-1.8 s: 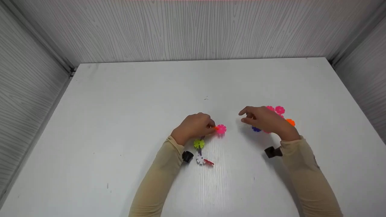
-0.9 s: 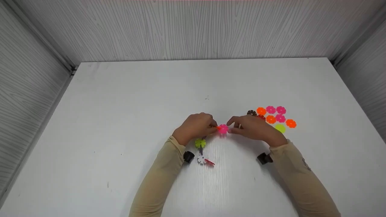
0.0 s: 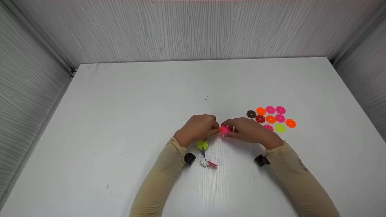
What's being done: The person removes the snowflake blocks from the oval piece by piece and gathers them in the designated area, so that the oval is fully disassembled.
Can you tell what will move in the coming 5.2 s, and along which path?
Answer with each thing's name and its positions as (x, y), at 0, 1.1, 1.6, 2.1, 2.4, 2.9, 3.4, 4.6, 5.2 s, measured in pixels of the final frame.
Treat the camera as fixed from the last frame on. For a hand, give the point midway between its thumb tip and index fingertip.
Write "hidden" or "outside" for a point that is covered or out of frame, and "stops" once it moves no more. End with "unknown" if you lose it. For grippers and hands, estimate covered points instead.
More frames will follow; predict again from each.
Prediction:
pink snowflake block: (224, 130) (225, 132) (229, 124) (232, 122) (235, 121) (249, 113) (272, 107) (294, 112) (289, 111)
chain of interlocked snowflake blocks: (204, 162) (205, 164) (222, 153) (207, 161) (207, 161) (207, 160) (204, 159) (199, 155) (199, 153)
right hand: (221, 130) (222, 132) (227, 127) (230, 122) (232, 119) (246, 111) (269, 104) (291, 109) (288, 104)

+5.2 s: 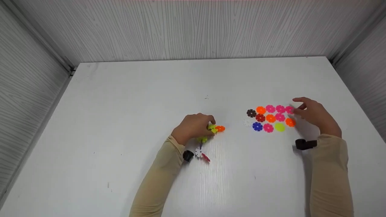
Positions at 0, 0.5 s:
right hand: (288, 103) (261, 101)

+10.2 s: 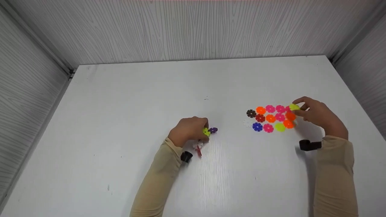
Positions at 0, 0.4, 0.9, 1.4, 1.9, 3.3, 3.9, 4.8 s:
yellow-green snowflake block: (294, 107) (301, 113) (300, 115) stops
purple snowflake block: (213, 130) (215, 130) (216, 132) (217, 132) (220, 130) (235, 127) (246, 117) (266, 121)
yellow-green snowflake block: (206, 131) (207, 130) (208, 131) (208, 130) (211, 128) (219, 126) (215, 126) (210, 125)
chain of interlocked snowflake blocks: (198, 146) (195, 144) (196, 144) (195, 144) (198, 142) (205, 140) (201, 140) (196, 138)
left hand: (204, 132) (206, 129) (206, 130) (205, 130) (210, 127) (217, 125) (214, 125) (209, 124)
right hand: (288, 105) (294, 111) (295, 113) (279, 105) (245, 118) (229, 130) (240, 116) (265, 120)

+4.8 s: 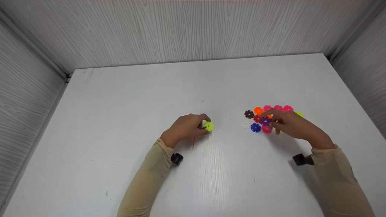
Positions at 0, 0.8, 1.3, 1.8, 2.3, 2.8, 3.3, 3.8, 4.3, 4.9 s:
purple snowflake block: (265, 121) (270, 126) (256, 133) (251, 134) stops
yellow-green snowflake block: (208, 127) (206, 131) (205, 131) (205, 132) (205, 133) (208, 133) (212, 133) (213, 134) (215, 133) (217, 134)
chain of interlocked snowflake blocks: (194, 140) (192, 144) (191, 144) (189, 144) (198, 133) (203, 132) (206, 132) (207, 132) stops
left hand: (207, 126) (203, 129) (202, 129) (201, 131) (198, 133) (199, 133) (203, 132) (204, 133) (206, 132) (207, 134)
right hand: (263, 120) (268, 124) (254, 131) (249, 133) (250, 130) (240, 131) (218, 132) stops

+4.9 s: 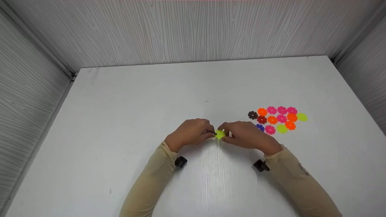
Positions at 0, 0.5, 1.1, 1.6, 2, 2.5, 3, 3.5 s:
yellow-green snowflake block: (220, 134) (226, 129) (237, 123) (259, 123) (263, 128) (264, 138) (266, 143) (266, 142)
chain of interlocked snowflake blocks: (213, 133) (210, 133) (206, 132) (202, 131) (200, 132) stops
left hand: (211, 134) (209, 132) (205, 135) (200, 132) (196, 132) stops
right hand: (219, 133) (225, 128) (237, 123) (257, 124) (262, 129) (262, 137) stops

